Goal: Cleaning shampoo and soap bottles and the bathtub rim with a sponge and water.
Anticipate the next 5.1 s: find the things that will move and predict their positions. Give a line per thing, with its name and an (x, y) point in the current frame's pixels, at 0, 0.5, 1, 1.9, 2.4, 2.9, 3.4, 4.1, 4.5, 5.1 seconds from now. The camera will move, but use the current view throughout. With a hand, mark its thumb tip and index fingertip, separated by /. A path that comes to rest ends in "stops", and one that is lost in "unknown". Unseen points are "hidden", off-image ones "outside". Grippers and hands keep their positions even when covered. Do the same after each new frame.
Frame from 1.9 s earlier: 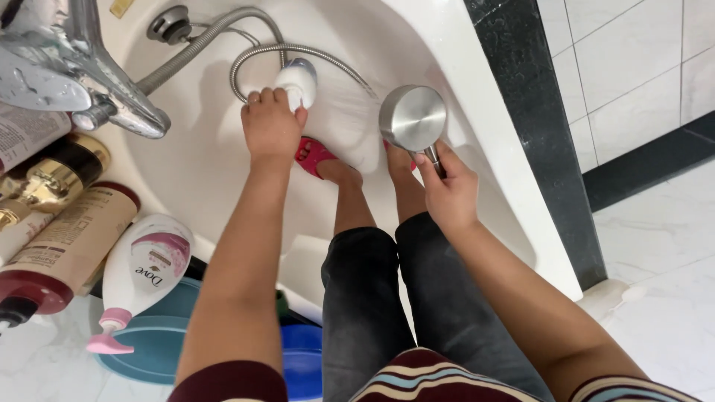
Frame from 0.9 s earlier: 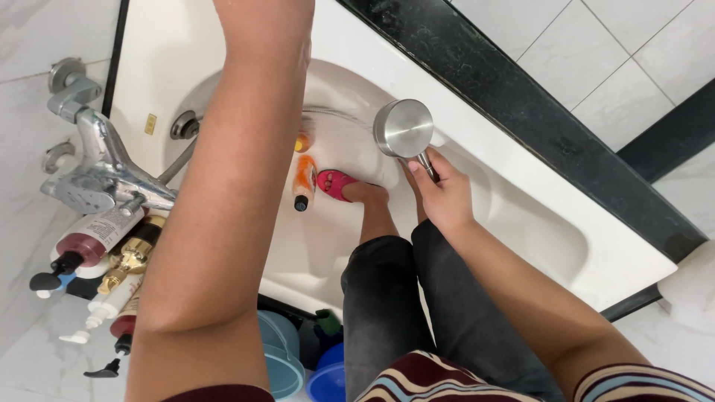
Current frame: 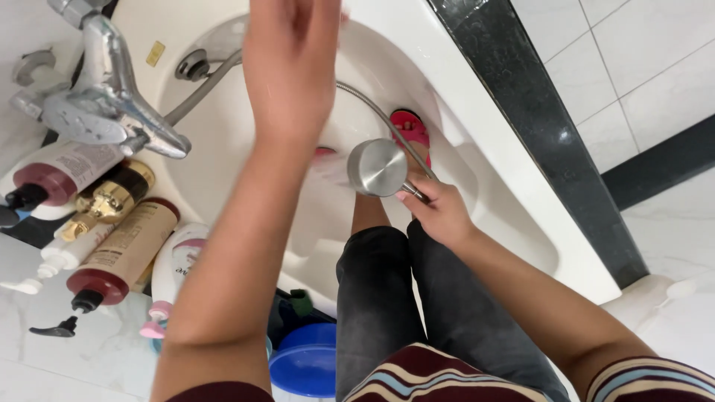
chrome handheld shower head: (379, 169) (360, 143) (402, 49) (390, 42) (487, 69) (558, 103) (557, 89) (407, 81) (447, 89) (519, 44)
left hand: (326, 3)/(323, 13) (154, 160)/(98, 163) (134, 143)/(76, 125) (234, 14)/(238, 18) unknown
right hand: (399, 195)/(397, 178) (377, 174)/(379, 161) (384, 106)/(384, 94) (356, 101)/(361, 87) (454, 122)/(467, 98) (517, 143)/(518, 134) (509, 131)/(514, 118) (419, 127)/(429, 106) (428, 125)/(439, 108) (490, 101)/(505, 76)

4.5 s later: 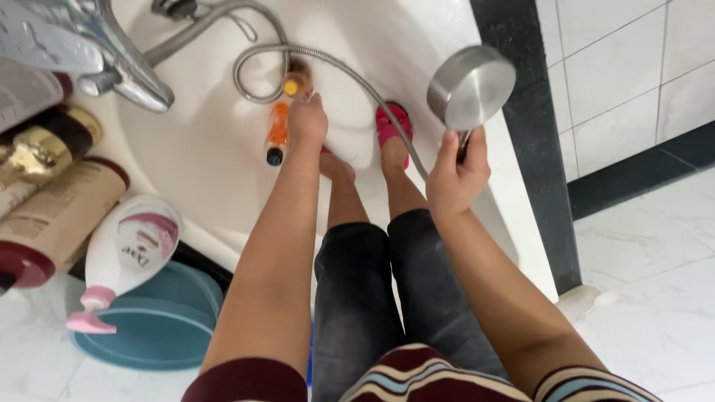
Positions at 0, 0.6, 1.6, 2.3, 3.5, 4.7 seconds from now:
chrome handheld shower head: (471, 88) (559, 52) (575, 198) (525, 182) (363, 75) (373, 77)
orange bottle with black cap: (277, 133) (277, 133) (277, 133) (277, 133) (277, 133) (234, 91)
left hand: (314, 91)/(309, 83) (334, 89)/(332, 81) (359, 107)/(355, 101) (395, 108)/(392, 102) (321, 138)/(316, 139) (239, 132)/(205, 116)
right hand: (445, 124)/(458, 107) (518, 108)/(536, 85) (545, 218)/(560, 216) (498, 206)/(502, 200) (364, 125)/(375, 104) (371, 122)/(377, 107)

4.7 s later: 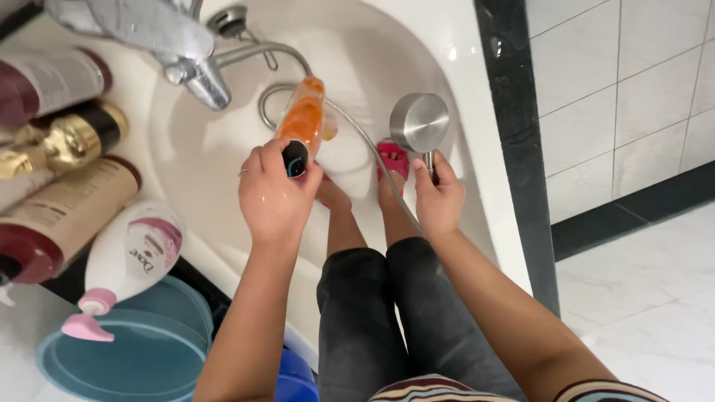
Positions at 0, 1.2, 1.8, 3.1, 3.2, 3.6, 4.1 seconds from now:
chrome handheld shower head: (421, 123) (442, 128) (415, 145) (424, 144) (431, 144) (402, 156) (352, 173)
white Dove bottle with pink pump: (133, 252) (133, 252) (133, 252) (133, 252) (133, 252) (133, 252) (162, 233)
left hand: (308, 158)/(284, 140) outside/(360, 6) (341, 142)/(327, 129) unknown
right hand: (416, 160)/(421, 148) (441, 160)/(446, 146) (420, 172)/(425, 160) (429, 176)/(436, 160) (431, 178)/(438, 161) (409, 187)/(412, 174) (370, 204)/(372, 188)

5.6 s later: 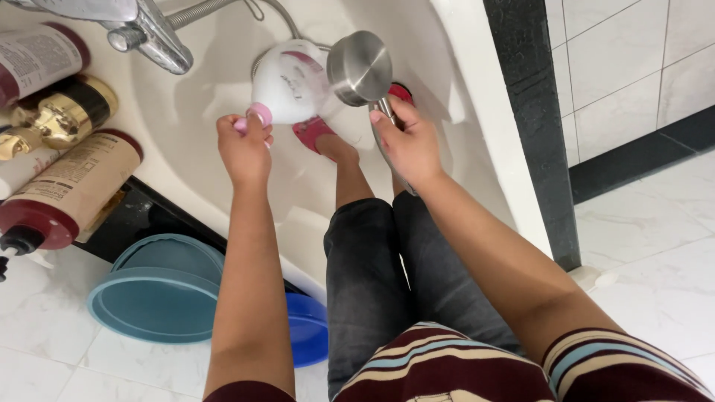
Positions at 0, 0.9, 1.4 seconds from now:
chrome handheld shower head: (360, 69) (336, 52) (381, 36)
white Dove bottle with pink pump: (290, 83) (289, 97) (295, 93)
left hand: (256, 114)/(249, 118) (277, 160)/(271, 158) (247, 132)/(235, 137)
right hand: (378, 109)/(376, 105) (363, 92)/(364, 80) (379, 83)/(378, 76)

